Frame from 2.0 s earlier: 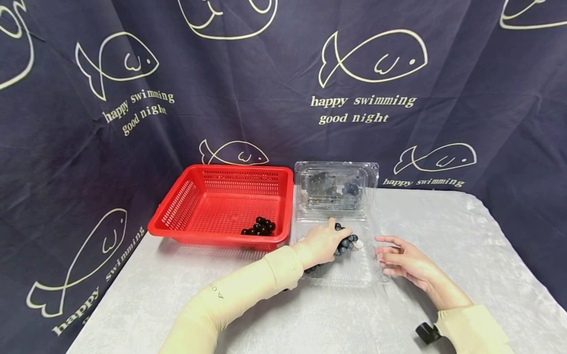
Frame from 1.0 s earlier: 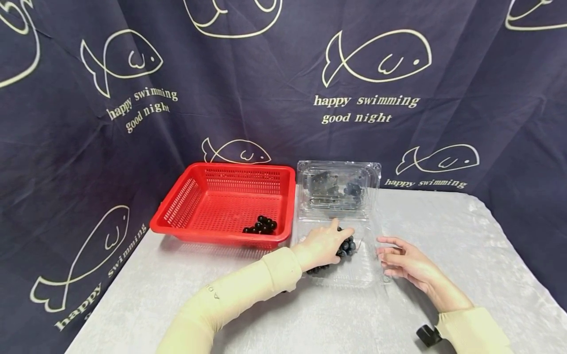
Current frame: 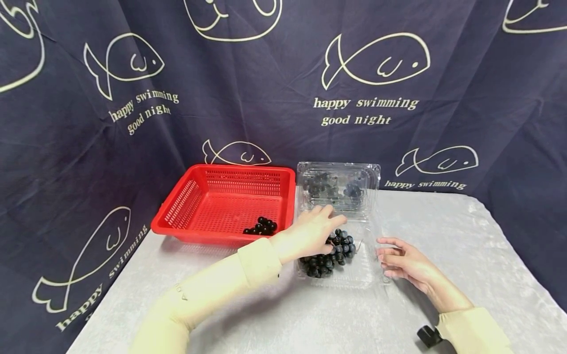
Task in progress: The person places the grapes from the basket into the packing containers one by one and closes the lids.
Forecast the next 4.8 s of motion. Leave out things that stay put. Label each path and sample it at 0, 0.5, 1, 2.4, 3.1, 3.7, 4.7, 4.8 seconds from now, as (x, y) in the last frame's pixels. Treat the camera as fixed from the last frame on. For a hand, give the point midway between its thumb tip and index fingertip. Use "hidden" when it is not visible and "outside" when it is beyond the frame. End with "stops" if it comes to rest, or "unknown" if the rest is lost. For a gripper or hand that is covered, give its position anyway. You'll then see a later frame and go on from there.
left hand: (345, 236) (327, 222) (308, 207) (281, 226) (279, 224) unknown

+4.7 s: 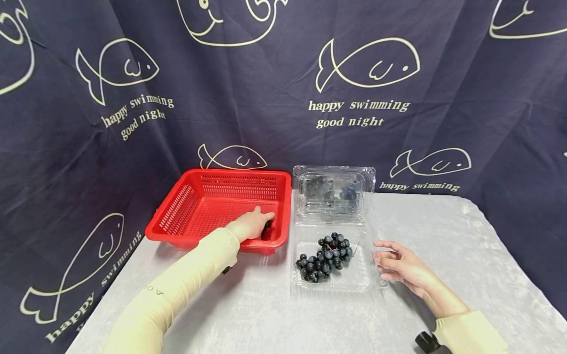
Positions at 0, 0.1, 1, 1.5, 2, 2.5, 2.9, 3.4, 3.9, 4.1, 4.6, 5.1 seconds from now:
bunch of glossy black grapes: (266, 227) (266, 226) (266, 216) (270, 209) (279, 202) (297, 202) (308, 206) (324, 216) (337, 230) (342, 239) (352, 256) (356, 262)
left hand: (272, 226) (271, 226) (273, 218) (275, 212) (286, 205) (302, 206) (314, 209) (332, 216) (347, 234) (351, 242) (363, 257) (367, 259)

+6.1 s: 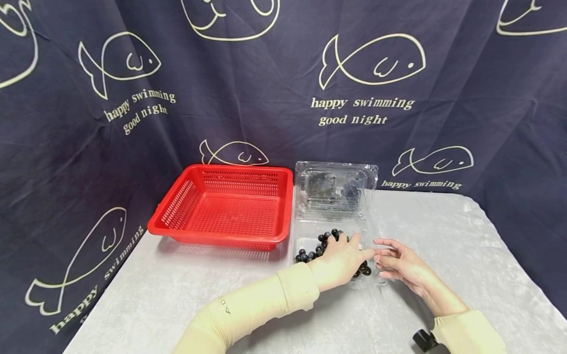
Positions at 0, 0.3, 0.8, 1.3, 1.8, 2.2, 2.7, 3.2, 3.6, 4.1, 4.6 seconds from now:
left hand: (367, 263) (367, 264) (365, 267) (358, 262) (343, 256) (329, 253) (314, 251) (303, 259) (296, 266) stops

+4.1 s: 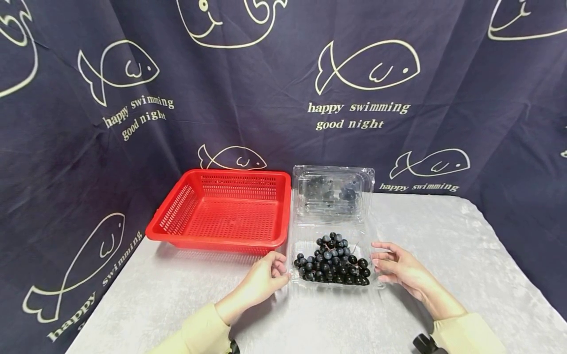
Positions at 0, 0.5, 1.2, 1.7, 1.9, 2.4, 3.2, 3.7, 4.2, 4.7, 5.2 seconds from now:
right hand: (380, 254) (380, 254) (380, 254) (380, 254) (380, 254) (381, 253) (381, 247) (380, 231) (382, 210) (379, 190) (378, 179)

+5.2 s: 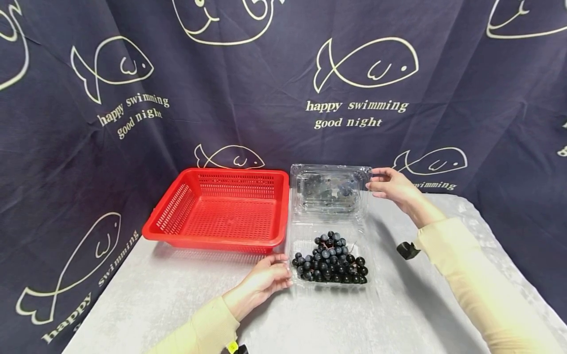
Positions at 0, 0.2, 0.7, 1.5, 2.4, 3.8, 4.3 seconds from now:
right hand: (376, 178) (375, 175) (371, 172) (372, 172) (377, 178) (385, 199) (386, 206)

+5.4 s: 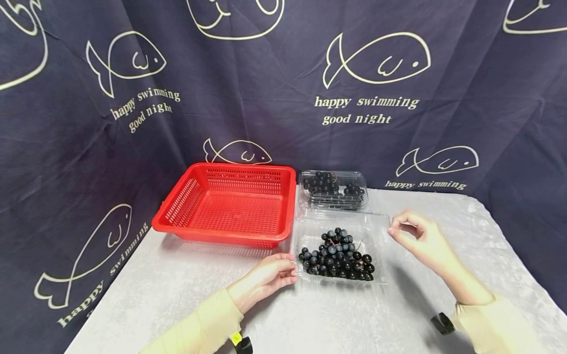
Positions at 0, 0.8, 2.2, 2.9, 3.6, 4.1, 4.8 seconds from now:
right hand: (398, 232) (397, 253) (391, 275) (388, 283) stops

